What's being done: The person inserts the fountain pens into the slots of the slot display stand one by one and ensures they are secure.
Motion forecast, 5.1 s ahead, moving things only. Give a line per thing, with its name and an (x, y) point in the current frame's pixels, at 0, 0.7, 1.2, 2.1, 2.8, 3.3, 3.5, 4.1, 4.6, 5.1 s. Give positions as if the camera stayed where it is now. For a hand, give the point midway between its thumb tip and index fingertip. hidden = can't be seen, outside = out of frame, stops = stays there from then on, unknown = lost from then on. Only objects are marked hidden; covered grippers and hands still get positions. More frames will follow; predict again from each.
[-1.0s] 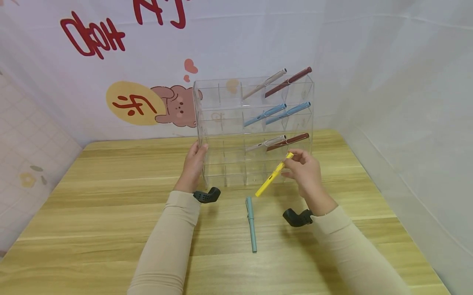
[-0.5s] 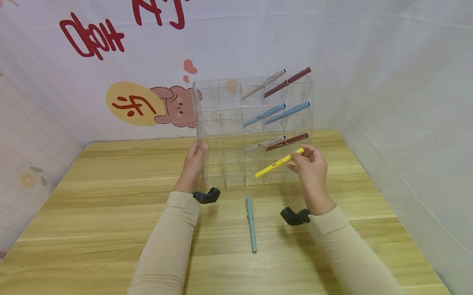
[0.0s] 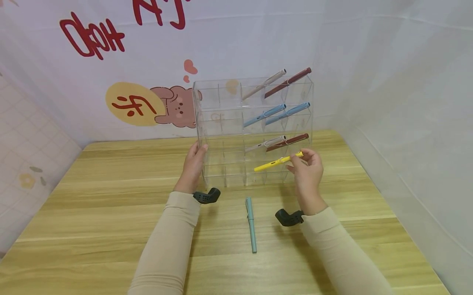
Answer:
yellow fountain pen: (279, 162) (271, 165) (267, 167) stops
right hand: (297, 153) (286, 159) (281, 162) (278, 166) (282, 165) (278, 186) (272, 192) (256, 199) (247, 202) (244, 204)

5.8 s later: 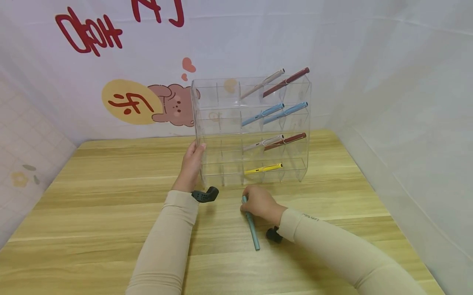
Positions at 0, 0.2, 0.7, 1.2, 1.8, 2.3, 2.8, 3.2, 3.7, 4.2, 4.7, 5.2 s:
teal fountain pen: (251, 223) (251, 223) (252, 221) (257, 218) (269, 212) (280, 201) (291, 184) (301, 170) (306, 160) (301, 160) (293, 163) (288, 164)
right hand: (242, 206) (243, 206) (244, 203) (252, 195) (269, 188) (286, 177) (303, 164) (317, 155) (324, 150) (318, 153) (309, 158) (303, 160)

